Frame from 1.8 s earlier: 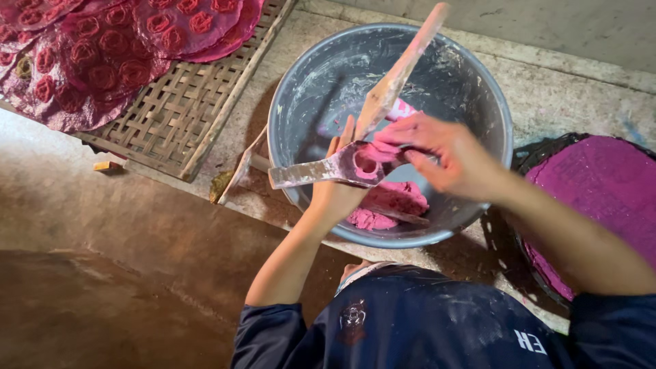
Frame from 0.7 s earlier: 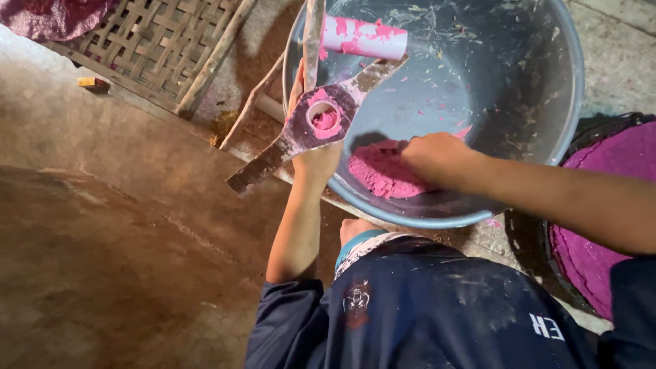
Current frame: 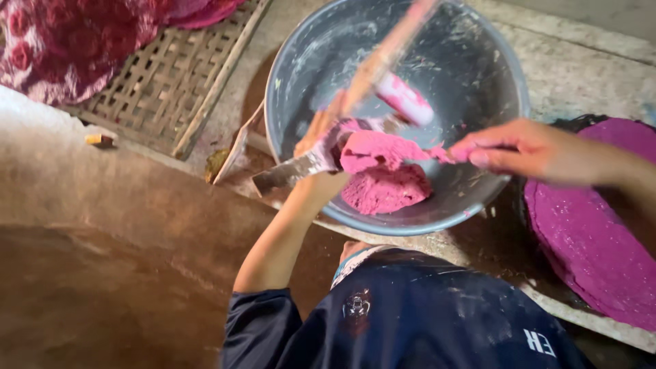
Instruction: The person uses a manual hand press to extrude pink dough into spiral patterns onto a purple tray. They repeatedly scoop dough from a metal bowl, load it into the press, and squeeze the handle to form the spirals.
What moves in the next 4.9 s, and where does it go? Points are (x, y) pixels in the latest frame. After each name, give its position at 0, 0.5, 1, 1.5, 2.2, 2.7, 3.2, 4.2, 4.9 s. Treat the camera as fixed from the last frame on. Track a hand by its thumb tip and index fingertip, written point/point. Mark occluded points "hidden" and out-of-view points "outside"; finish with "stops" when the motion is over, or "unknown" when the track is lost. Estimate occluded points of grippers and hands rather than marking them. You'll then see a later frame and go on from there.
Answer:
wooden hand press: (340, 141) (358, 140) (350, 128) (332, 112) (333, 93) (478, 164) (614, 278) (631, 222) (618, 215)
thin wooden spatula: (430, 155) (409, 142) (408, 132) (405, 120) (376, 151) (356, 182) stops
left hand: (362, 150)/(343, 99) (384, 151)/(377, 131) (375, 137)/(368, 100) (360, 120)/(335, 78) (343, 102)/(305, 58) (436, 205)/(451, 193) (589, 280)/(583, 251) (560, 135)/(577, 138) (544, 127)/(561, 136)
right hand: (461, 162)/(432, 152) (467, 136)/(462, 129) (474, 138)/(469, 132) (470, 145)/(445, 111) (405, 170)/(394, 141) (539, 124)/(515, 121) outside outside/(627, 285) (654, 247)/(631, 293)

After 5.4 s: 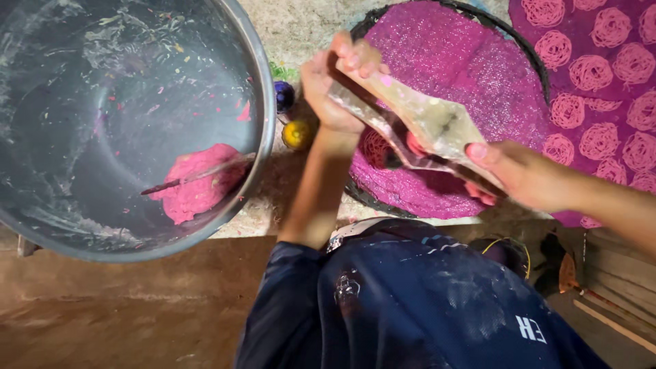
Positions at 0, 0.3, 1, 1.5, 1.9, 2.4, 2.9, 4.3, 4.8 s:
wooden hand press: (433, 131) (448, 100) (494, 66) (440, 117) (394, 75) (398, 68) (401, 59) (632, 132) (590, 147)
round black tray with purple cloth: (444, 110) (444, 110) (444, 110) (444, 110) (444, 110) (444, 110) (444, 110) (418, 114) (448, 132)
left hand: (321, 53)/(340, 58) (331, 22)/(357, 19) (360, 144)/(380, 114) (311, 42)/(375, 25) (269, 19)/(302, 28) (270, 13)/(303, 22) (275, 4)/(309, 16) (318, 46)/(315, 46) (370, 137)/(347, 105)
right hand: (474, 144)/(476, 188) (486, 121)/(486, 157) (533, 98)/(485, 113) (489, 124)/(461, 159) (432, 83)/(440, 123) (438, 73)/(453, 120) (441, 65)/(453, 108) (604, 175)/(560, 154) (567, 201)/(520, 177)

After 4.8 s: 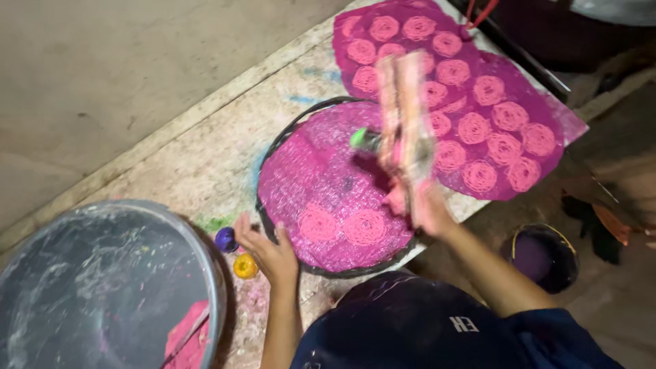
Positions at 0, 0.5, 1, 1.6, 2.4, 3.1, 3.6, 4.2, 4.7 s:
wooden hand press: (408, 144) (320, 220) (377, 176) (401, 155) (295, 203) (297, 191) (293, 184) (290, 169) outside
pink dough spiral: (318, 222) (318, 224) (318, 225) (247, 270) hidden hidden hidden hidden hidden
left hand: (283, 226)/(250, 217) (316, 218)/(310, 205) (332, 240)/(306, 189) (241, 279)/(235, 262) (208, 208)/(230, 207) (211, 204)/(233, 203) (212, 195)/(230, 196) (274, 239)/(257, 214) outside
right hand: (423, 183)/(393, 186) (367, 236)/(353, 185) (410, 215)/(387, 210) (426, 185)/(391, 188) (320, 195)/(348, 208) (319, 184)/(339, 185) (315, 178)/(333, 177) (309, 173)/(321, 174) outside/(170, 339)

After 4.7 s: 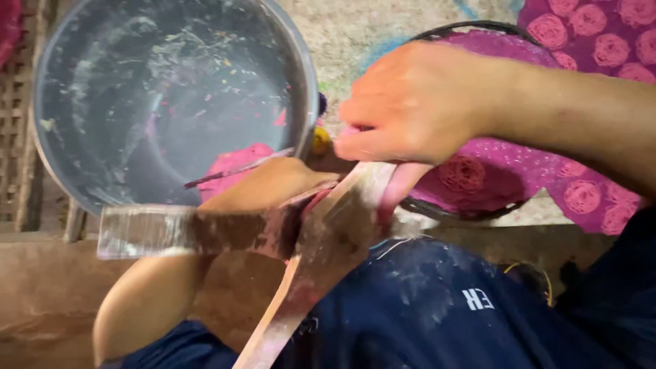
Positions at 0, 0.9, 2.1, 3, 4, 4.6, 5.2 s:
wooden hand press: (323, 228) (129, 176) (109, 200) (153, 176) (129, 140) (181, 170) (154, 170)
thin wooden spatula: (239, 169) (239, 169) (262, 212) (159, 168) (182, 151) (189, 170) (176, 163)
left hand: (366, 179)/(345, 153) (176, 199)/(173, 183) (135, 182)/(89, 168) (175, 172)/(155, 159) (154, 147)/(102, 120) (207, 173)/(178, 144) (168, 165)/(159, 141)
right hand: (376, 215)/(357, 148) (230, 145)/(208, 106) (285, 200)/(265, 202) (213, 142)/(207, 140) (212, 160)/(184, 139) (204, 172)/(200, 169) (235, 147)/(230, 141)

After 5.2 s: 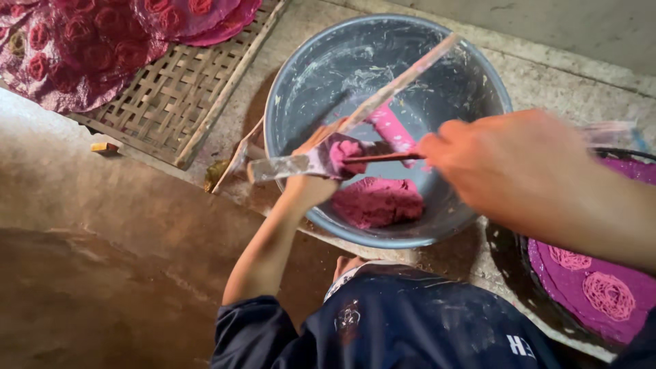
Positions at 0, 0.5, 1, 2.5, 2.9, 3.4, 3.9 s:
wooden hand press: (341, 154) (313, 139) (284, 109) (649, 231) (611, 195) (616, 189) (617, 189)
thin wooden spatula: (390, 157) (384, 138) (370, 193) (385, 197) stops
left hand: (360, 155)/(354, 135) (342, 142)/(323, 109) (307, 126)/(301, 107) (585, 130)/(653, 113) (543, 116)/(560, 121) (540, 109)/(561, 114) (545, 110)/(563, 116)
right hand: (459, 167)/(448, 160) (425, 160)/(410, 141) (389, 199)/(372, 183) outside/(633, 285) (642, 222)/(610, 261) (643, 215)/(625, 259) (650, 212)/(631, 251)

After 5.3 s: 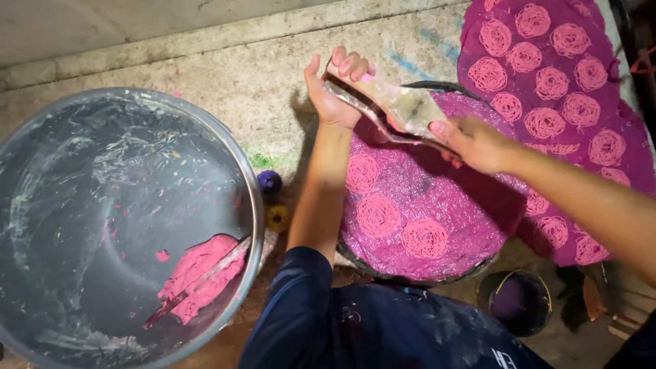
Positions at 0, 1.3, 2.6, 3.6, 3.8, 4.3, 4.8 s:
wooden hand press: (408, 112) (421, 86) (462, 92) (472, 72) (474, 70) (496, 43) outside
round black tray with purple cloth: (430, 184) (430, 184) (430, 184) (430, 184) (430, 184) (435, 178) (440, 356)
left hand: (313, 57)/(334, 66) (328, 42)/(350, 40) (392, 32)/(396, 51) (395, 11)/(407, 28) (389, 26)/(431, 35) (407, 74)/(395, 50) outside/(279, 324)
right hand: (435, 124)/(448, 155) (451, 99)/(457, 119) (491, 102)/(494, 124) (504, 84)/(509, 94) (505, 85)/(509, 98) (514, 76)/(521, 71) outside/(312, 310)

